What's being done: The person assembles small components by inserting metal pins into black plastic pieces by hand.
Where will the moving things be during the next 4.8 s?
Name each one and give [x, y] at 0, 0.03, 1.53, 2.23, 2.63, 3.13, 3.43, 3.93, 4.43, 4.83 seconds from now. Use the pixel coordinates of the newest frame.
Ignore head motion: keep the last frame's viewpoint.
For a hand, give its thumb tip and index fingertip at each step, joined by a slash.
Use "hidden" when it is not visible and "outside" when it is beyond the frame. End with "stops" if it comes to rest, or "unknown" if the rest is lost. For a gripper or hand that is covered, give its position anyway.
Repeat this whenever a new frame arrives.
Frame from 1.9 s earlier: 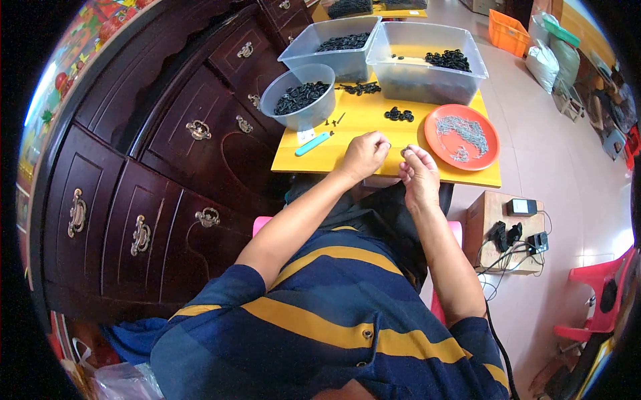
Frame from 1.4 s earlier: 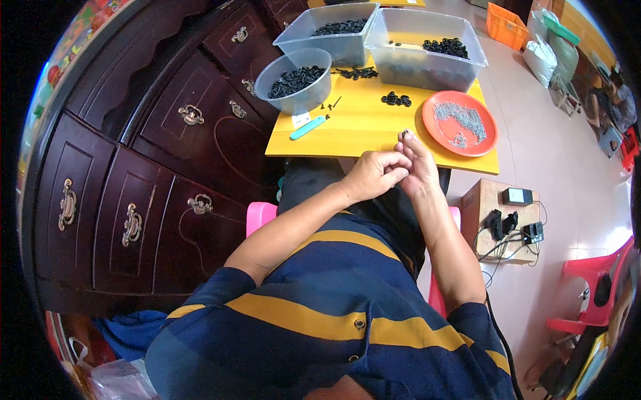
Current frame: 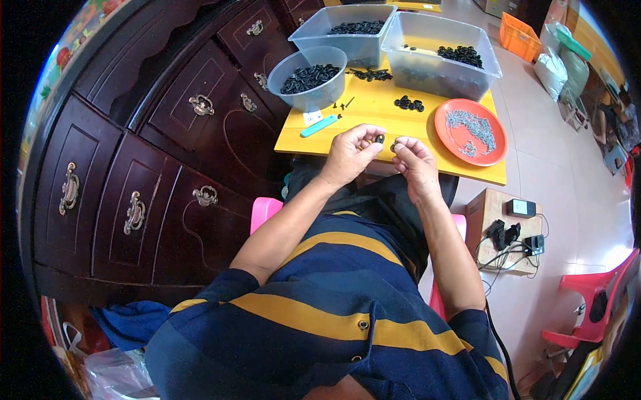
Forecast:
left hand: [381, 147]/[383, 134] [380, 146]/[382, 134] [383, 150]/[386, 137] [385, 154]/[390, 143] [388, 159]/[394, 141] [391, 155]/[392, 141] [389, 156]/[391, 142] [386, 155]/[391, 142] stops
right hand: [398, 145]/[399, 141] [398, 146]/[398, 141] [394, 149]/[394, 145] [395, 149]/[393, 146] [393, 148]/[388, 150] [400, 146]/[394, 148] [399, 145]/[393, 148] [396, 146]/[390, 148] stops

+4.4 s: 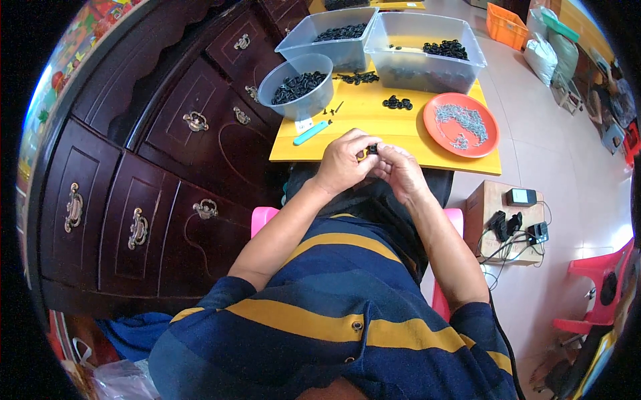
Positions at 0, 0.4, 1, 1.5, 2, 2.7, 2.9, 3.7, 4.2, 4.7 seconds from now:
small black oval plastic piece: [374, 150] [375, 147] [375, 146] [374, 148] [371, 151] [372, 149] [372, 149] [390, 153] [374, 133] hidden
small black oval plastic piece: [371, 149] [373, 146] [373, 145] [372, 147] [369, 150] [369, 149] [370, 148] [387, 152] [372, 132] hidden
left hand: [375, 156]/[379, 142] [373, 152]/[376, 135] [374, 153]/[376, 136] [373, 157]/[376, 139] [371, 158]/[372, 145] [372, 156]/[373, 142] [372, 155]/[373, 140] [388, 159]/[390, 148] [375, 137]/[379, 133] [347, 70]/[348, 57]
right hand: [384, 146]/[380, 149] [383, 145]/[377, 148] [383, 147]/[378, 148] [381, 147]/[377, 151] [377, 149]/[374, 155] [378, 149]/[375, 153] [378, 149]/[374, 152] [397, 152]/[393, 156] [385, 164]/[381, 173] [396, 157]/[402, 155]

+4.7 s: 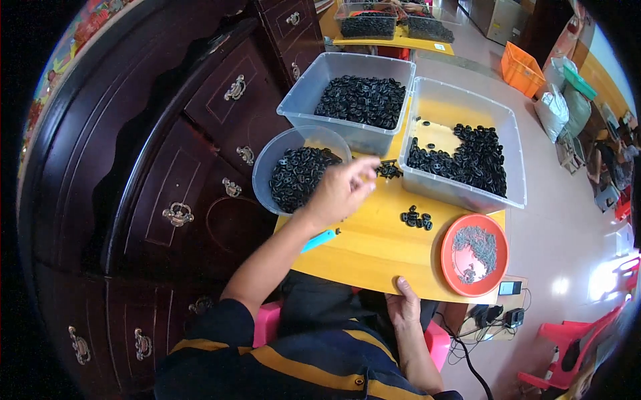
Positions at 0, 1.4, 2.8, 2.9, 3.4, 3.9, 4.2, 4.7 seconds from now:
left hand: [371, 186]/[376, 164] [409, 228]/[413, 209] [377, 284]/[377, 282] [380, 274]/[381, 272] [404, 268]/[408, 264] [432, 260]/[455, 250] [437, 259]/[451, 251] [434, 274]/[444, 264]
right hand: [401, 279]/[406, 267] [360, 308]/[361, 299] [387, 280]/[387, 284] [388, 279]/[387, 282] [411, 266]/[406, 262] [370, 295]/[371, 289] stops

